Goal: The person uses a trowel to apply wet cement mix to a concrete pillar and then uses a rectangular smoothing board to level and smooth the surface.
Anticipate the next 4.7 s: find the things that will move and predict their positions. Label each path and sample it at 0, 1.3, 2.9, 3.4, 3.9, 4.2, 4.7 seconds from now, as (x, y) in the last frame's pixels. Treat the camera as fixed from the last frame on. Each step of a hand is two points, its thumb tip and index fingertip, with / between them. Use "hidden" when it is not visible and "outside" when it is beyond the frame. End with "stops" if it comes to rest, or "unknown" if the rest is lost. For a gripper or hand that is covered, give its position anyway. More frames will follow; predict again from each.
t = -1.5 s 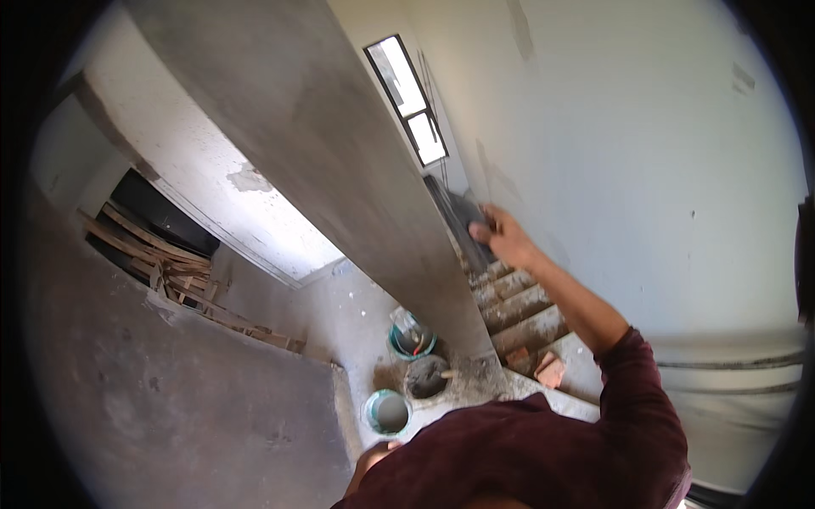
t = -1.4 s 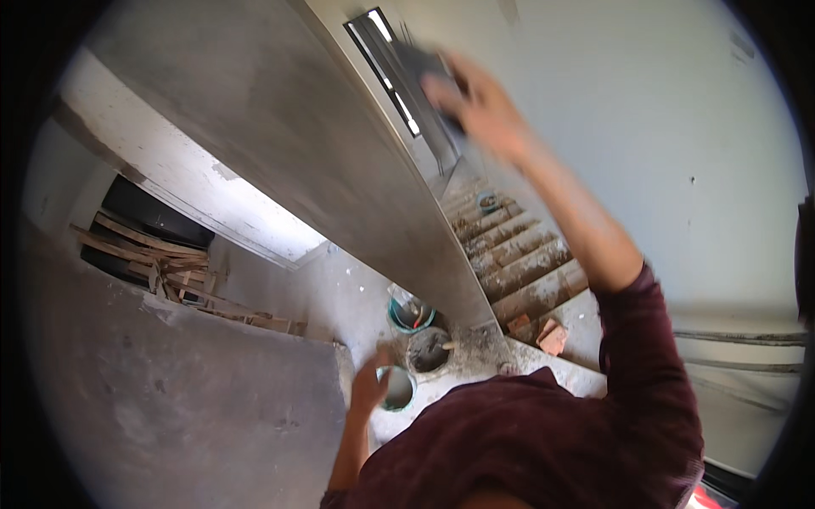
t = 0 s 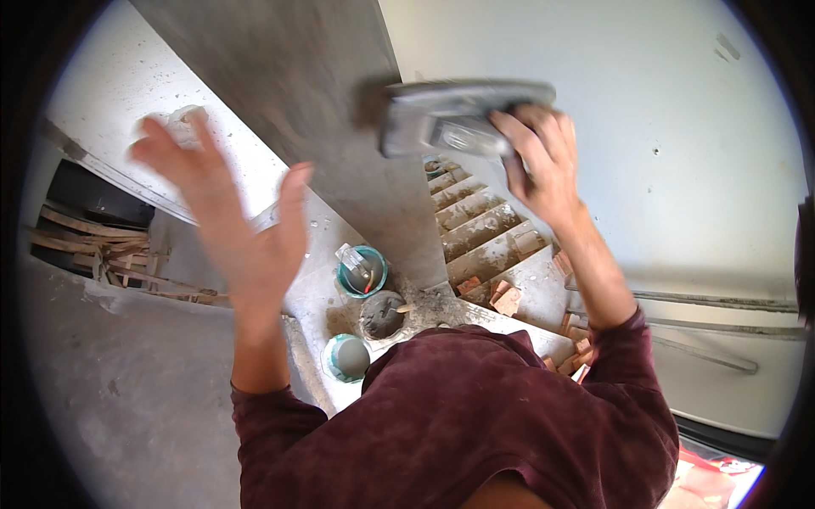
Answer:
dark rectangular smoothing board: (461, 117) (469, 86) (453, 247) (528, 273) (592, 297) (594, 268) (584, 205)
left hand: (305, 162)/(212, 104) (342, 185)/(326, 102) (349, 162)/(313, 75) unknown
right hand: (503, 148)/(493, 116) (478, 105)/(481, 65) (450, 239)/(450, 237) (535, 113)/(521, 104) (601, 294)/(597, 290) (601, 267)/(597, 265) (592, 208)/(586, 204)

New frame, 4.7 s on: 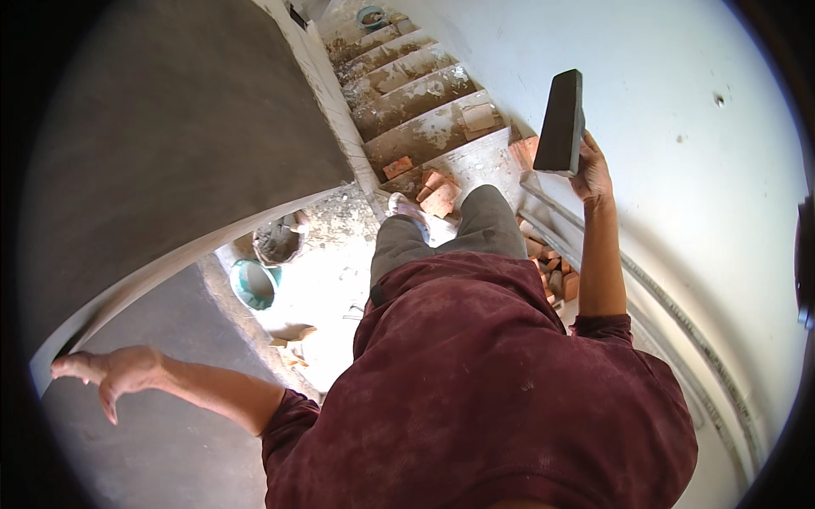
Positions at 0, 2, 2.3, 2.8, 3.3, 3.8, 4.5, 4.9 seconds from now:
dark rectangular smoothing board: (562, 123) (369, 49) (372, 54) (362, 78) (407, 17) (386, 185) (403, 297) (407, 298)
left hand: (112, 423)/(55, 362) (502, 154)/(501, 168) (510, 150)/(511, 160) (539, 165)/(543, 176) (438, 269)/(438, 280) (416, 209)/(405, 208) (406, 300)/(399, 296) (411, 299)/(404, 294)
right hand: (576, 135)/(567, 121) (373, 45)/(368, 46) (374, 50)/(366, 48) (364, 72)/(354, 73) (405, 13)/(396, 12) (377, 167)/(387, 184) (307, 237)/(309, 241) (305, 248)/(301, 249)

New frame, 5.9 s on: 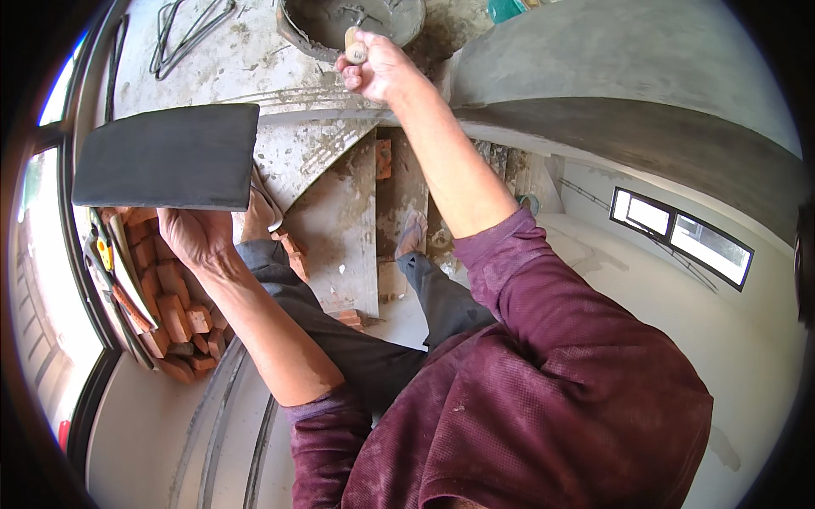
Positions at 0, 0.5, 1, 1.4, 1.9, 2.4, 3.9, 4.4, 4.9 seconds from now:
dark rectangular smoothing board: (169, 157) (177, 127) (194, 131) (252, 152) (215, 150) (180, 118) (418, 81) (437, 82) (436, 82)
wooden-handled trowel: (358, 31) (383, 35) (391, 95) (422, 109) (391, 21) (359, 20) (500, 170) (488, 142) (484, 120)
left hand: (156, 194)/(165, 163) (161, 153)/(173, 125) (189, 159)/(189, 134) (242, 164)/(252, 148) (208, 166)/(217, 146) (170, 139)/(179, 116) (404, 86)/(403, 67) (426, 84)/(428, 67) (424, 89)/(424, 66)
right hand: (359, 31)/(344, 50) (390, 100)/(380, 94) (435, 170)/(425, 139) (480, 174)/(478, 147) (393, 52)/(395, 57) (393, 28)/(391, 24) (538, 210)/(540, 197) (539, 180)/(536, 161) (536, 161)/(533, 142)

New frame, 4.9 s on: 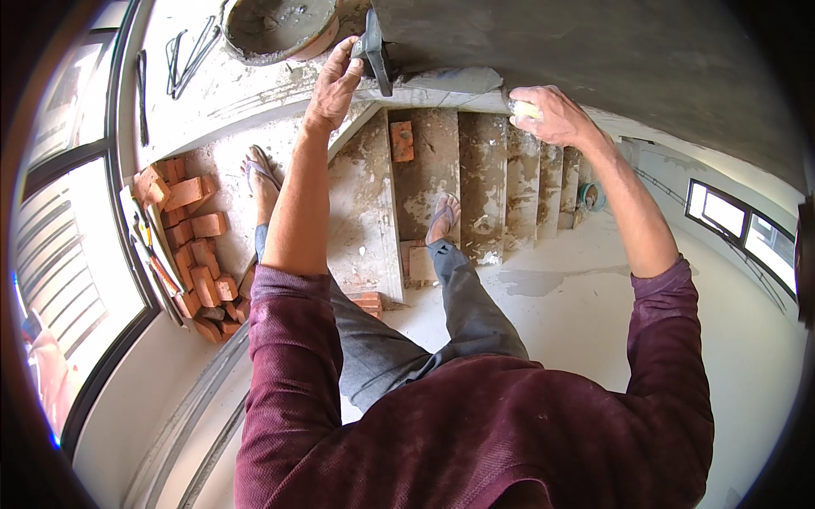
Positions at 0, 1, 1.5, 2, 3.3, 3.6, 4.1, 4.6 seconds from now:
dark rectangular smoothing board: (377, 52) (384, 44) (359, 36) (384, 34) (275, 90) (271, 86) (257, 93) (262, 90)
wooden-handled trowel: (469, 84) (508, 105) (478, 92) (476, 73) (469, 91) (464, 89) (474, 87) (465, 99)
left hand: (362, 62)/(362, 40) (365, 56)/(366, 35) (336, 27)/(341, 4) (356, 34)/(354, 15) (239, 93)/(249, 73) (231, 87)/(243, 66) (210, 91)/(222, 70) (213, 85)/(224, 65)
right hand: (515, 119)/(514, 97) (547, 151)/(552, 125) (520, 135)/(518, 114) (516, 122)/(523, 98) (503, 151)/(512, 133) (476, 169)/(490, 150) (495, 153)/(507, 135) (490, 152)/(500, 135)

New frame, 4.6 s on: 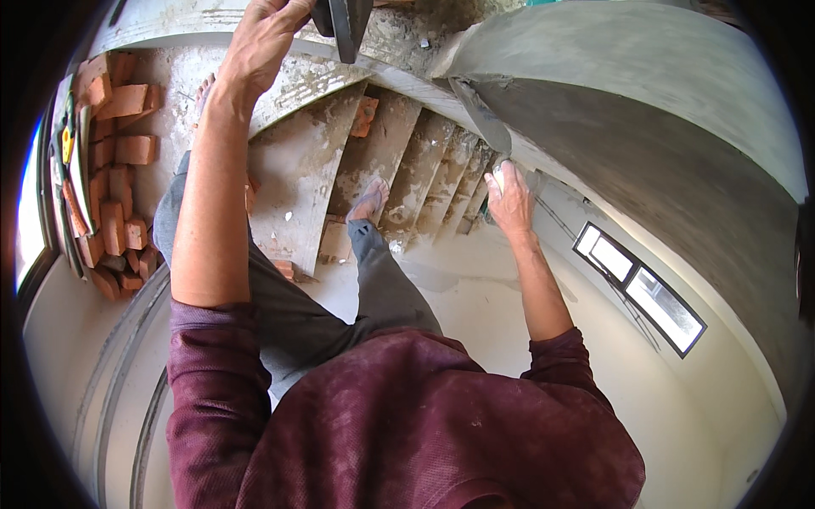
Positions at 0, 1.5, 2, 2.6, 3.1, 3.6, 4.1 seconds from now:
dark rectangular smoothing board: (346, 22) (278, 19) (134, 36) hidden hidden outside (434, 45)
wooden-handled trowel: (488, 125) (460, 127) (379, 98) outside outside outside (479, 164)
left hand: outside outside (105, 60)/(120, 30) unknown
right hand: (490, 177)/(502, 167) (468, 182)/(478, 173) (391, 145)/(403, 135) outside outside (404, 49)/(420, 26) (486, 213)/(496, 196)

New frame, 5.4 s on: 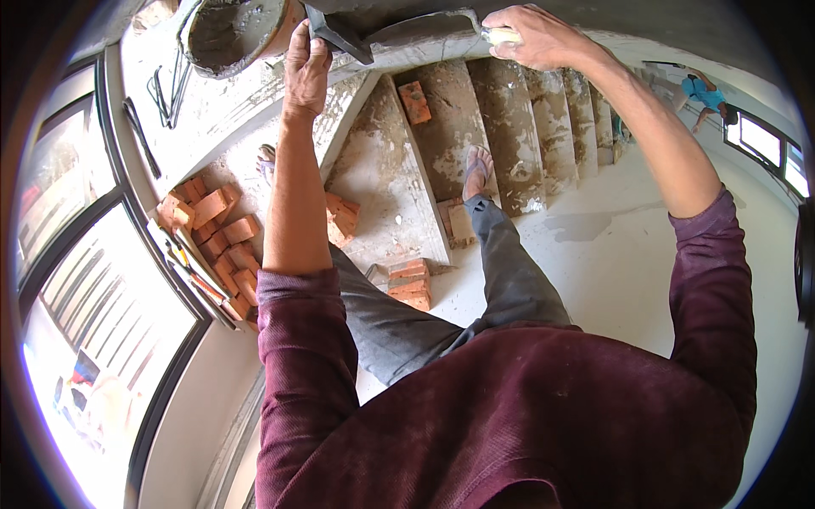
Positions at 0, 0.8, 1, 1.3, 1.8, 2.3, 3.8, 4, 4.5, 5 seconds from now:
dark rectangular smoothing board: (340, 37) (341, 37) (340, 39) (336, 42) (321, 45) (320, 51) (327, 44) (316, 50) (329, 42) (328, 44)
wooden-handled trowel: (436, 24) (452, 37) (441, 25) (452, 65) (389, 46) (411, 60) (441, 48) (401, 57) (413, 32) (397, 38)
left hand: (322, 37)/(319, 17) (325, 39)/(318, 16) (320, 39)/(316, 18) (318, 41)/(314, 21) (311, 49)/(306, 20) (308, 49)/(310, 24) (307, 46)/(302, 25) (312, 47)/(304, 25) stops
right hand: (497, 51)/(499, 39) (516, 70)/(499, 46) (516, 62)/(506, 32) (498, 108)/(497, 92) (418, 77)/(419, 65) (433, 85)/(445, 83) (493, 103)/(491, 90) (447, 94)/(450, 83) (449, 73)/(447, 57) (421, 77)/(433, 62)

